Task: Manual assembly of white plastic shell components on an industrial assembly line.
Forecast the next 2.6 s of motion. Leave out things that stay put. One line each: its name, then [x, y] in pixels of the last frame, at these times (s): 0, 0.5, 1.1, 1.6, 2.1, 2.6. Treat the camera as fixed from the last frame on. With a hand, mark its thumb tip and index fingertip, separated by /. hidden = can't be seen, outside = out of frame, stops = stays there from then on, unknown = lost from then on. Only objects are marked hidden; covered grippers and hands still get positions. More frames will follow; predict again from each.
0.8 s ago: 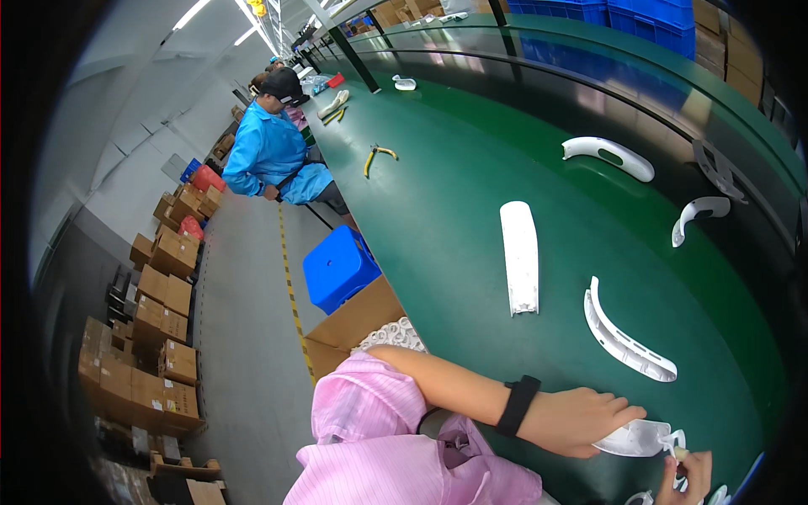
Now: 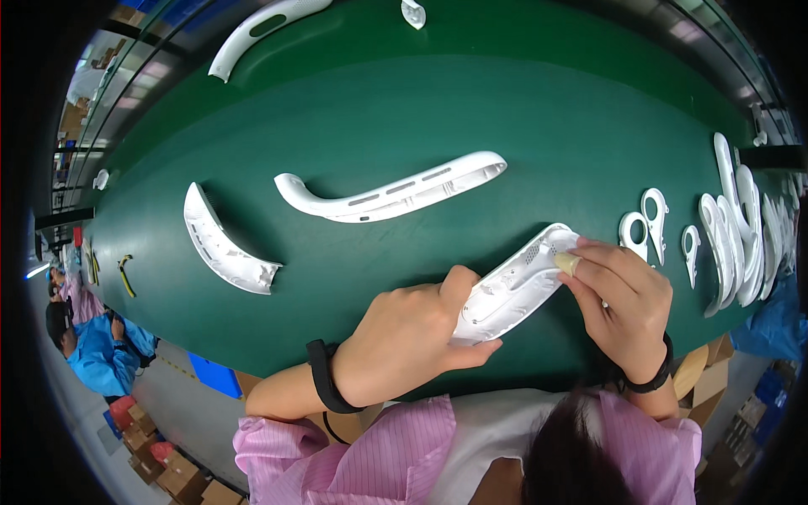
white shell with grille: [511, 288] [500, 295] [499, 292] [494, 142] [567, 50] [567, 50]
curved white shell with oval opening: [263, 25] [263, 25] [263, 25] [263, 25] [263, 25] [416, 90]
left hand: [487, 347]/[463, 291] [491, 345]/[508, 258] [472, 346]/[504, 275] [530, 242]/[561, 109] outside [408, 149]/[420, 102]
right hand: [565, 275]/[574, 262] [542, 282]/[552, 265] [556, 299]/[561, 284] [671, 229]/[651, 208] [664, 259]/[662, 218] [679, 238]/[684, 226]

